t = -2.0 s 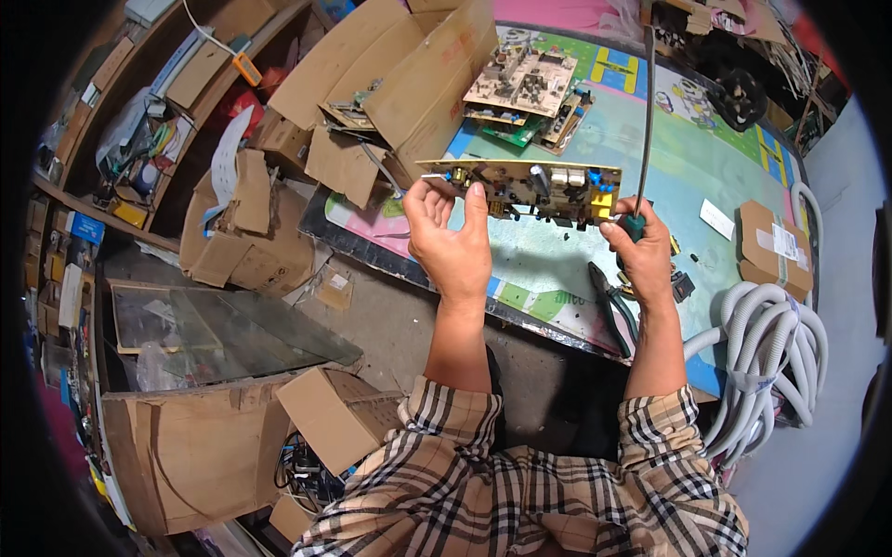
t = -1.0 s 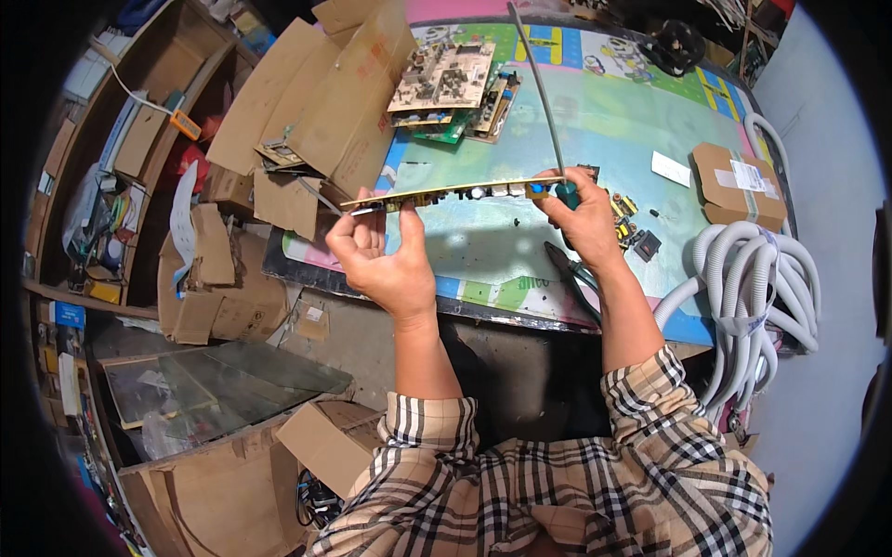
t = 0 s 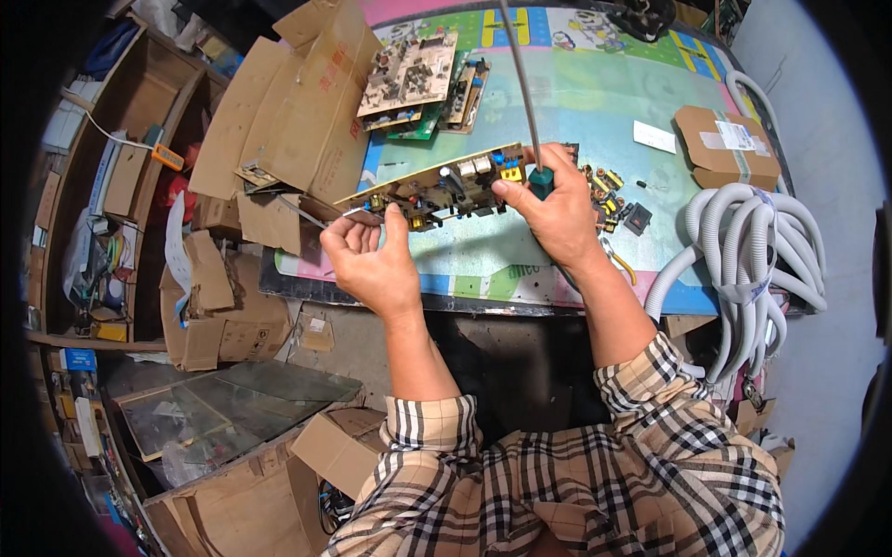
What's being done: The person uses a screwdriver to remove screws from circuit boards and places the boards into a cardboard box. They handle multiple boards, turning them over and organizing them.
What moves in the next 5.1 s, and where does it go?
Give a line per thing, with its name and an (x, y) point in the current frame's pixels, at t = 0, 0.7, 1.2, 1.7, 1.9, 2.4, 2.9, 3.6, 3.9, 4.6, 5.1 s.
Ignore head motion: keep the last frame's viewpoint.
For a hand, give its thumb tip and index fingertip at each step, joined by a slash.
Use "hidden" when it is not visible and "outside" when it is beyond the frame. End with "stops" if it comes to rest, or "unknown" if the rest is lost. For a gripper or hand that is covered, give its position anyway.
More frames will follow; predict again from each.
green and tan circuit board: (439, 185) (429, 190) (435, 168) (443, 138) (441, 138) (441, 137) (438, 141) (435, 158) (461, 174) (479, 198) (477, 199)
long green-handled screwdriver: (534, 136) (563, 152) (542, 156) (546, 141) (543, 135) (538, 139) (532, 141) (504, 142) (488, 146) (479, 163) (484, 159)
left hand: (388, 206)/(363, 217) (391, 215)/(341, 219) (388, 212)/(341, 209) (392, 219)/(360, 184) (383, 216)/(358, 190) (383, 216)/(358, 188) (374, 211)/(357, 186) (381, 206)/(385, 191) (405, 204)/(404, 190) (433, 201)/(436, 196) (442, 202)/(443, 193)
right hand: (496, 188)/(516, 156) (533, 151)/(524, 157) (526, 180)/(528, 187) (520, 181)/(524, 177) (516, 184)/(522, 180) (516, 183)/(519, 179) (513, 186)/(519, 184) (514, 189)/(529, 178) (504, 191)/(509, 168) (489, 220)/(521, 174) (490, 216)/(520, 181)

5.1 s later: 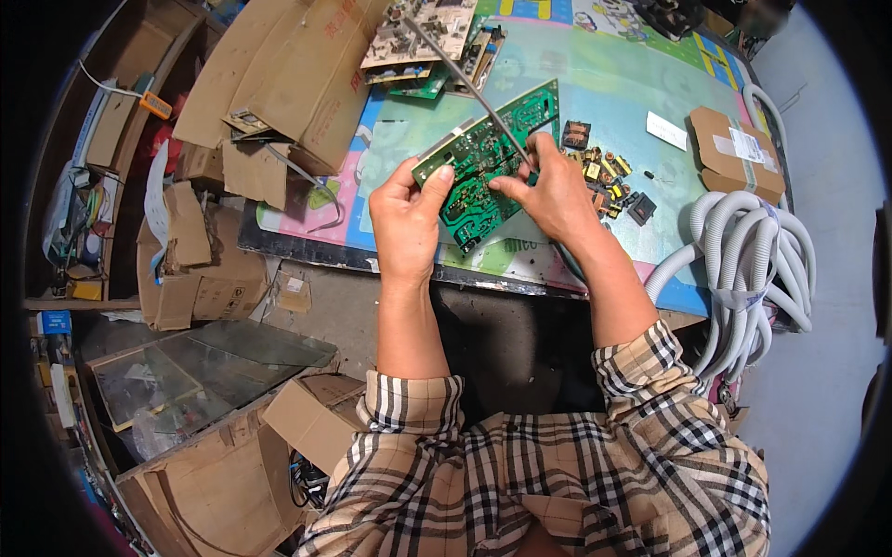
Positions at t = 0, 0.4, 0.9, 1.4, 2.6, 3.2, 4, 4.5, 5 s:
green and tan circuit board: (485, 167) (477, 180) (471, 196) (394, 187) (393, 177) (413, 167) (419, 169) (407, 183) (419, 185)
long green-handled screwdriver: (499, 125) (485, 135) (483, 144) (592, 145) (665, 200) (680, 187) (613, 189) stops
green-handled pliers: (565, 241) (565, 241) (565, 241) (565, 241) (660, 185) (677, 190) (662, 197) stops
bundle of white corrugated hoses: (747, 276) (747, 276) (747, 276) (747, 276) (747, 276) (747, 276) (747, 276) (740, 270) (806, 337)
left hand: (448, 167)/(449, 157) (436, 164)/(439, 157) (429, 169)/(431, 163) (346, 172)/(347, 170) (339, 166)/(340, 161) (337, 156)/(333, 161) (362, 144)/(355, 143) (354, 165)/(342, 168) (364, 217)/(351, 209)
right hand: (495, 187)/(530, 154) (492, 194)/(533, 162) (486, 204)/(526, 175) (593, 178)/(600, 179) (651, 220)/(674, 220) (657, 215)/(678, 213) (704, 221)/(739, 204) (703, 250)/(731, 246) (814, 359)/(816, 362)

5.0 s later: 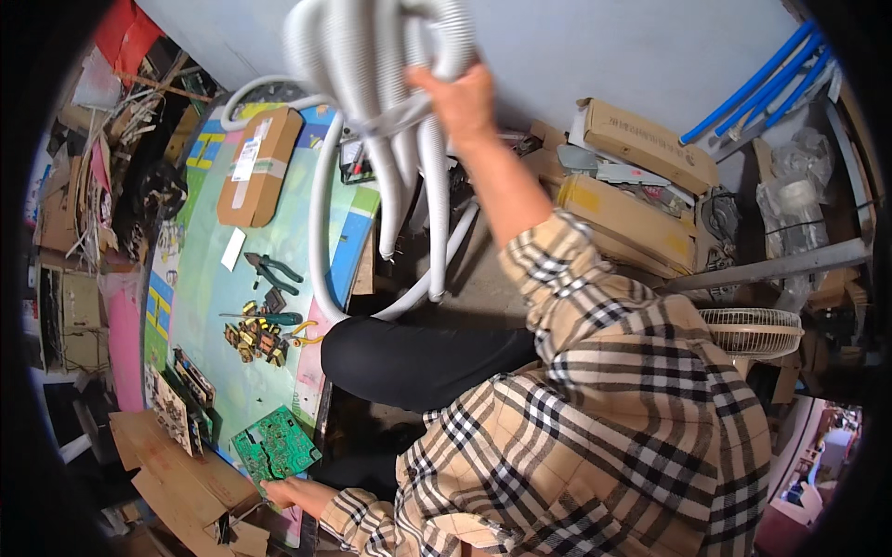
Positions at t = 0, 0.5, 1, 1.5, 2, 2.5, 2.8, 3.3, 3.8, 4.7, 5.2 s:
green and tan circuit board: (275, 446) (274, 447) (274, 448) (273, 451) (276, 452) (278, 460) (286, 456) (287, 441) (265, 444) (264, 460) (218, 473)
bundle of white corrugated hoses: (390, 91) (580, 132) (567, 152) stops
single white corrugated hose: (332, 309) (332, 309) (332, 309) (332, 309) (361, 324) (556, 54) (636, 75) (642, 80) (602, 55) (521, 29) (521, 29)
left hand: (291, 491)/(284, 497) (288, 499)/(297, 504) (286, 502)/(295, 509) (261, 482)/(257, 480) (285, 489)/(266, 487) (267, 492)/(269, 492) (274, 488)/(280, 488) (275, 479)/(279, 477) (268, 471)/(267, 469) (272, 466)/(273, 460) (240, 452)/(242, 447)
right hand: (410, 75)/(427, 62) (654, 106)/(660, 110) (677, 161)/(670, 167) (447, 207)/(433, 194) (394, 325)/(383, 313) (540, 86)/(546, 88) (615, 79)/(619, 87) (617, 104)/(635, 111) (613, 95)/(620, 98) (295, 430)/(297, 411) (242, 421)/(249, 419)

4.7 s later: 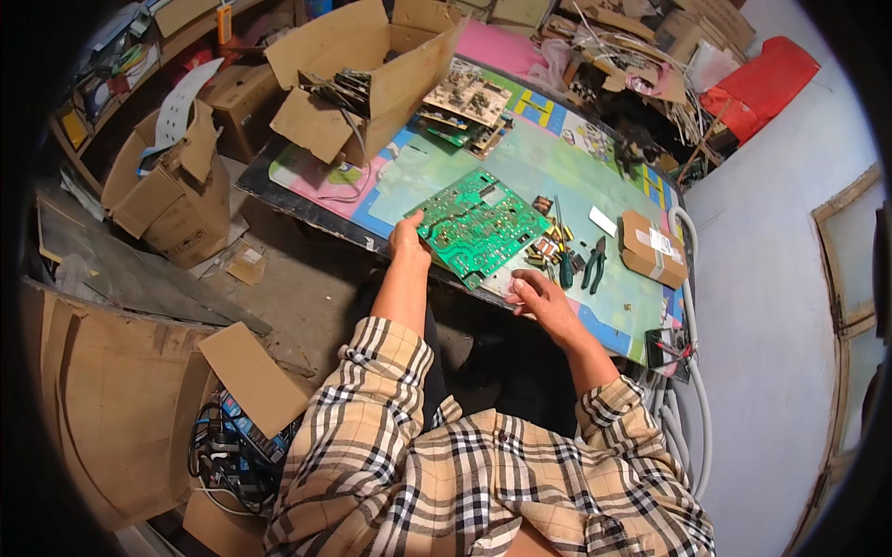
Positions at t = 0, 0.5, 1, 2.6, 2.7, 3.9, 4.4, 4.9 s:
green and tan circuit board: (478, 226) (504, 187) (502, 161) (516, 187) (514, 191) (465, 81) (474, 89) (474, 89)
left hand: (420, 208)/(421, 209) (449, 179)/(449, 182) (467, 165)/(464, 163) (475, 166)/(481, 167) (476, 167)/(481, 167) (460, 149)/(466, 148) (465, 143)/(469, 142) (444, 134)/(449, 138)
right hand: (518, 281)/(515, 279) (518, 217)/(509, 221) (528, 205)/(518, 214) (537, 218)/(537, 224) (536, 220)/(536, 226) (499, 109)/(492, 98) unknown

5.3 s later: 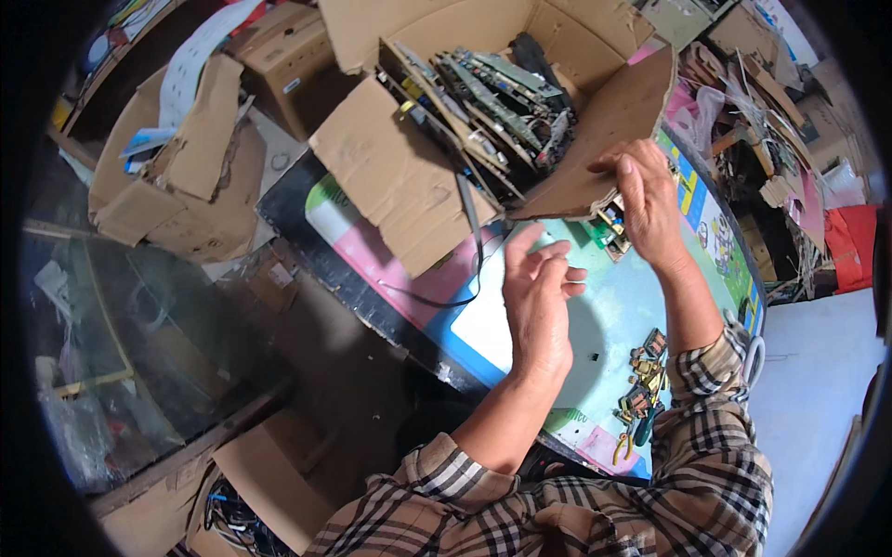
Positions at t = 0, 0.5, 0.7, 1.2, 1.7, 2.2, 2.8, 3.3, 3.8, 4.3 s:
yellow circuit board with green back: (495, 107) (495, 107) (495, 107) (495, 107) (495, 107) (495, 107) (521, 106) (543, 74) (542, 72) (556, 79)
left hand: (559, 251)/(544, 231) (589, 240)/(572, 197) (584, 238)/(569, 201) (584, 240)/(569, 212) (593, 243)/(578, 216) (593, 249)/(581, 214) (597, 254)/(583, 220) (600, 256)/(584, 222) (600, 261)/(580, 220) (606, 266)/(587, 223)
right hand: (622, 157)/(602, 168) (617, 160)/(600, 168) (626, 117)/(615, 118) (511, 45)/(503, 46) (500, 35)/(495, 34) (519, 80)/(514, 80) (463, 99)/(486, 76) (559, 38)/(558, 32) (574, 30)/(569, 32) (595, 31)/(588, 38)

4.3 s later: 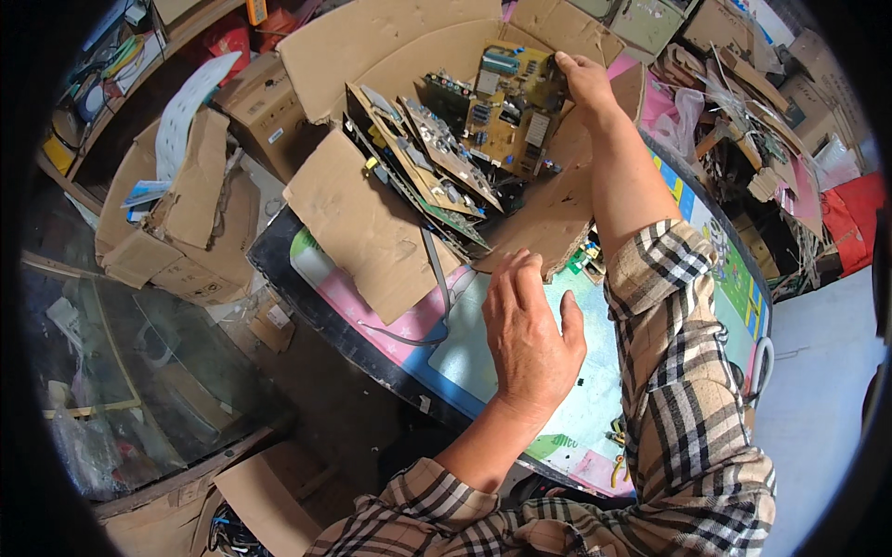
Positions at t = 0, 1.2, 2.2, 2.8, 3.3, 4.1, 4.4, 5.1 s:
yellow circuit board with green back: (513, 111) (522, 108) (561, 97) (548, 87) (509, 104) hidden hidden hidden
dark green circuit board: (446, 95) (446, 95) (446, 95) (446, 95) (446, 95) (469, 117) (494, 106) (467, 115)
right hand: (553, 54)/(548, 61) (590, 52)/(578, 59) (609, 48)/(620, 63) (575, 54)/(591, 60) (531, 73)/(545, 56) (468, 93)/(473, 75) (523, 69)/(526, 64) (473, 84)/(481, 87)

